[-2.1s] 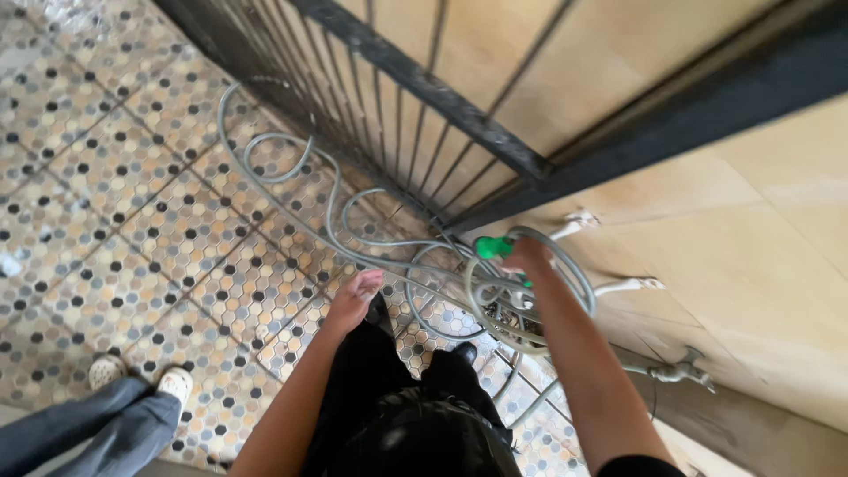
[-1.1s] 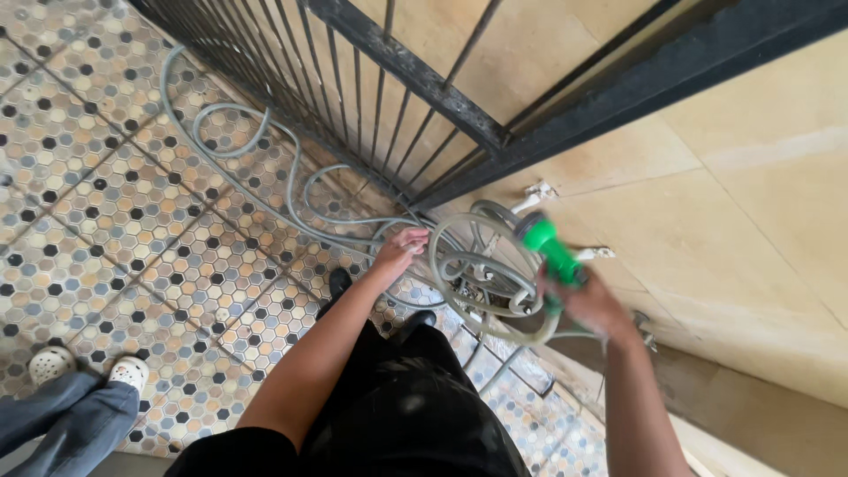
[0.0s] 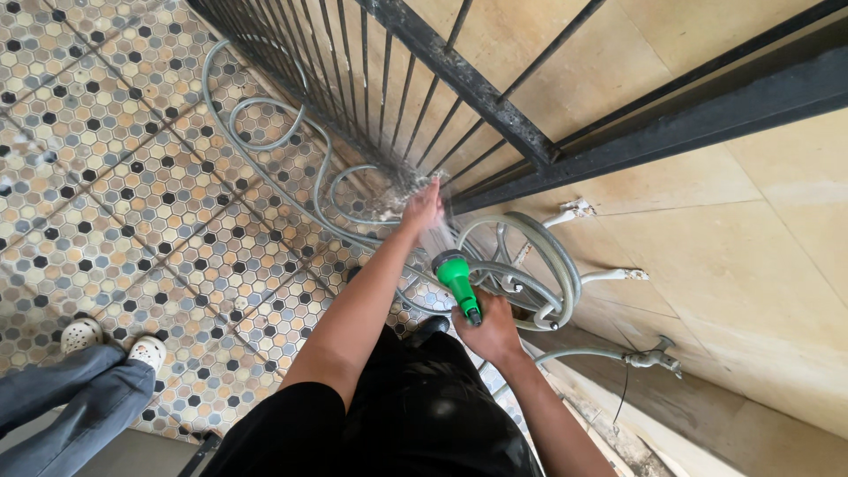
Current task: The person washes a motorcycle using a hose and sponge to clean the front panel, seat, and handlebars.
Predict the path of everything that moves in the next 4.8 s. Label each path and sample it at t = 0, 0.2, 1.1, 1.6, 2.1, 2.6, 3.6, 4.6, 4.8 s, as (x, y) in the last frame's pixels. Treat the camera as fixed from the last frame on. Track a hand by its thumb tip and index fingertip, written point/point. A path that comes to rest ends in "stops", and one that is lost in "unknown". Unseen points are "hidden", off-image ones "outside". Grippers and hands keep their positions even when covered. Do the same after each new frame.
green spray nozzle: (458, 282) (459, 281) (466, 245) (445, 259) (445, 262) (436, 249) (546, 288) (495, 293) (463, 282)
grey garden hose: (517, 272) (517, 270) (511, 271) (491, 288) (489, 281) (480, 274) (509, 280) (531, 271) (520, 270)
left hand: (437, 179)/(445, 200) (456, 186)/(462, 190) (465, 314)/(468, 253) (444, 303)/(443, 291) (446, 302)/(440, 295) (442, 287)/(435, 281) (511, 278)/(523, 268) (514, 254)/(492, 246) (470, 239)/(459, 241)
right hand: (455, 314)/(464, 313) (454, 312)/(464, 311) (449, 283)/(451, 260) (454, 206)/(449, 199) (416, 197)/(416, 199) (420, 188)/(420, 184) (516, 300)/(520, 298) (480, 309)/(484, 308) (451, 299)/(456, 296)

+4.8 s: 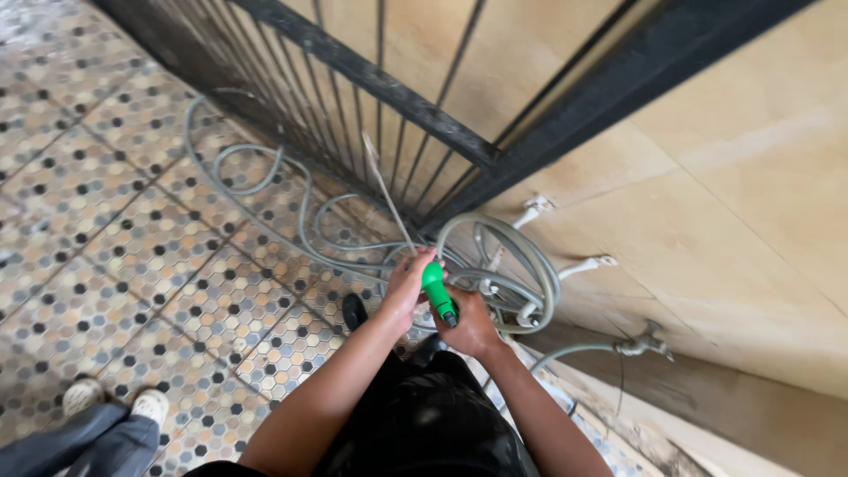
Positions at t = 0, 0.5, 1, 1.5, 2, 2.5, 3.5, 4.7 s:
green spray nozzle: (437, 290) (404, 289) (405, 277) (413, 285) (425, 290) (429, 303) (385, 306) (495, 237)
grey garden hose: (493, 272) (477, 278) (481, 276) (486, 277) (497, 276) (506, 279) (509, 278) (448, 304)
left hand: (438, 248)/(431, 253) (402, 246)/(379, 249) (387, 240)/(402, 243) (398, 250)/(407, 233) (403, 253)/(406, 232) (399, 246)/(406, 238) (361, 269)/(404, 271) (478, 368)/(463, 341)
right hand: (427, 308)/(431, 304) (397, 315)/(401, 303) (405, 311)/(405, 289) (413, 317)/(415, 306) (422, 324)/(426, 305) (428, 341)/(432, 318) (413, 342)/(399, 305) (468, 293)/(470, 272)

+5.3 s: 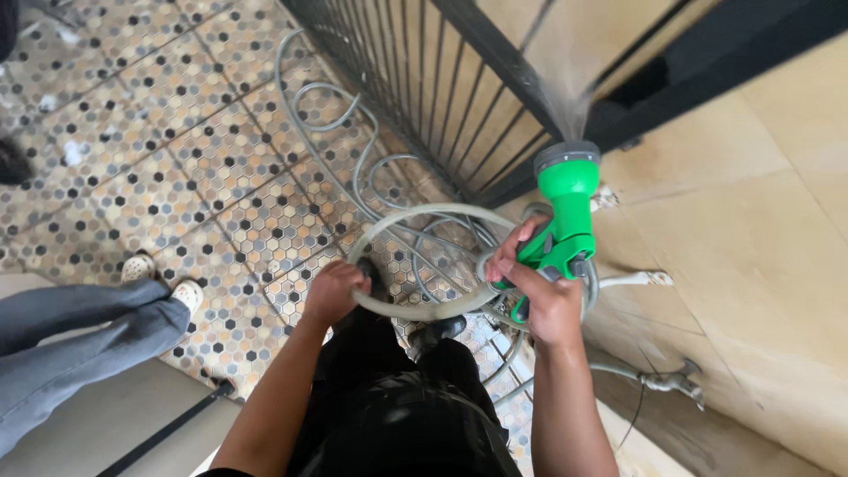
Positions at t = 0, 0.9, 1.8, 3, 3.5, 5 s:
green spray nozzle: (567, 219) (818, 372) outside outside outside outside
grey garden hose: (411, 278) (389, 232) (535, 432) (146, 224) (159, 128) outside
left hand: (362, 286)/(360, 289) (407, 175)/(402, 191) (536, 426)/(510, 417) (164, 224)/(160, 229) (202, 186)/(201, 191) outside
right hand: (502, 262)/(521, 237) (764, 448)/(776, 351) outside (95, 98)/(42, 26) outside outside

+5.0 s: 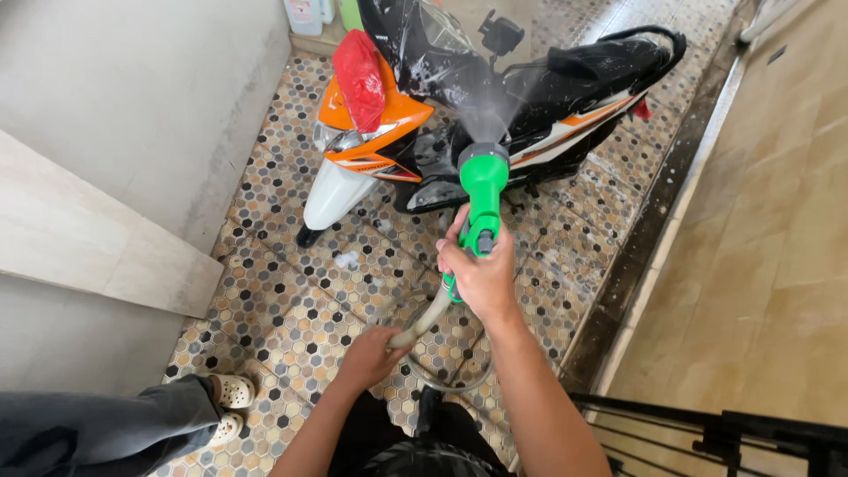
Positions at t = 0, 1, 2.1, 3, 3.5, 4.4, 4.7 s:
green spray nozzle: (482, 205) (452, 169) (438, 196) (437, 223) (437, 201) (410, 158) (417, 173)
grey garden hose: (417, 334) (398, 321) (386, 340) (390, 360) (391, 345) (361, 310) (355, 311)
left hand: (412, 348)/(406, 354) (408, 331)/(398, 352) (396, 355)/(383, 374) (396, 379)/(378, 398) (397, 364)/(377, 384) (373, 328)/(360, 348) (365, 331)/(354, 351)
right hand: (439, 243)/(451, 229) (407, 208)/(424, 202) (403, 227)/(417, 216) (406, 252)/(418, 242) (404, 232)/(418, 222) (373, 194)/(386, 184) (380, 200)/(394, 190)

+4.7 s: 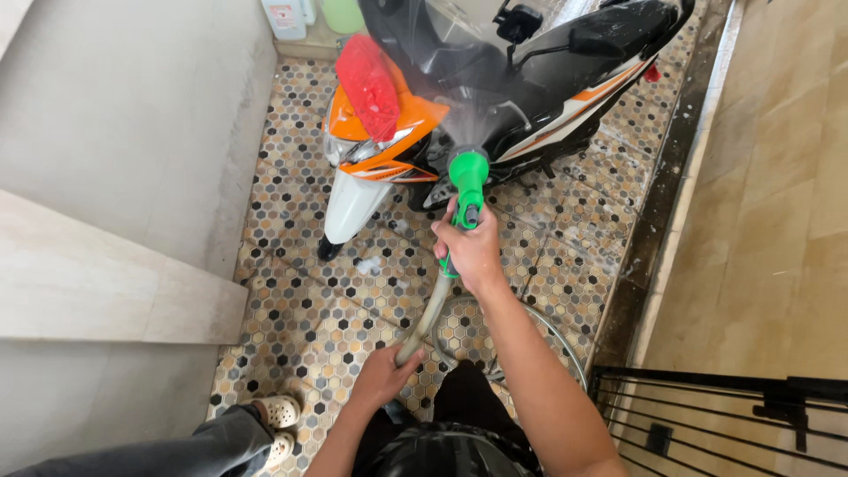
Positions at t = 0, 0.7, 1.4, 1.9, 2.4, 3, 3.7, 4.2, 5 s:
green spray nozzle: (468, 192) (494, 177) (524, 147) (468, 167) (445, 171) (447, 136) (431, 187) (400, 191) (376, 154)
grey garden hose: (417, 338) (454, 296) (470, 268) (435, 292) (423, 296) (436, 256) (431, 283) (408, 285) (374, 266)
left hand: (424, 353)/(416, 373) (445, 325)/(433, 341) (459, 297)/(452, 311) (433, 316)/(428, 331) (424, 321)/(420, 335) (450, 270)/(447, 278) (425, 291)/(429, 327) (405, 299)/(412, 332) (369, 282)/(379, 309)
right hand: (431, 224)/(446, 213) (468, 203)/(479, 191) (494, 172)/(508, 162) (444, 194)/(455, 182) (423, 199)/(433, 188) (425, 175)/(431, 159) (416, 217)/(420, 205) (389, 223)/(393, 210) (359, 192)/(363, 178)

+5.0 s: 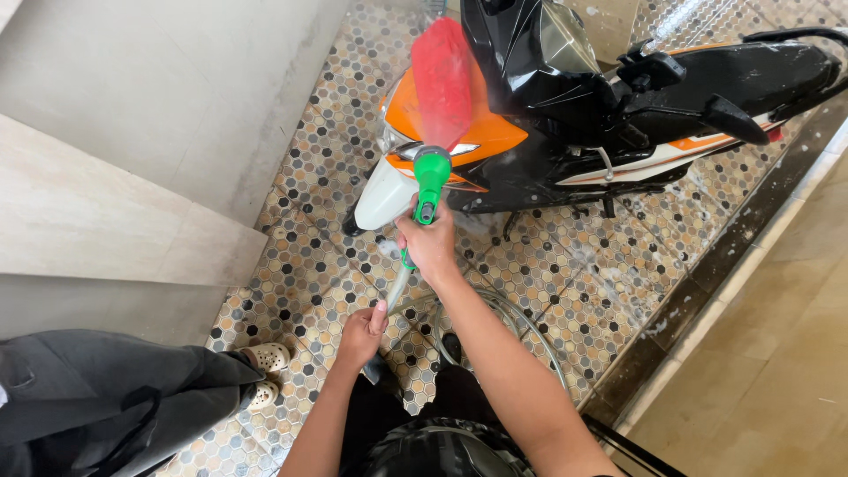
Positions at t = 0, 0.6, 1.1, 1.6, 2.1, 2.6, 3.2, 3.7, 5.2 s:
green spray nozzle: (429, 184) (408, 223) (412, 240) (419, 239) (399, 262) (400, 264) (435, 226) (427, 254) (494, 263)
grey garden hose: (394, 298) (380, 322) (387, 334) (391, 335) (383, 357) (391, 357) (416, 321) (417, 341) (458, 347)
left hand: (385, 304)/(387, 333) (374, 334)/(377, 365) (381, 346)/(384, 379) (385, 344)/(385, 377) (380, 369)/(382, 401) (385, 367)/(383, 408) (408, 332)/(394, 366) (409, 356)/(395, 392) (445, 376)/(433, 395)
right hand: (399, 221)/(408, 208) (384, 253)/(392, 242) (390, 267)/(396, 257) (395, 268)/(402, 256) (380, 291)/(387, 279) (384, 294)/(389, 280) (412, 255)/(420, 244) (410, 283)/(417, 271) (469, 287)/(479, 277)

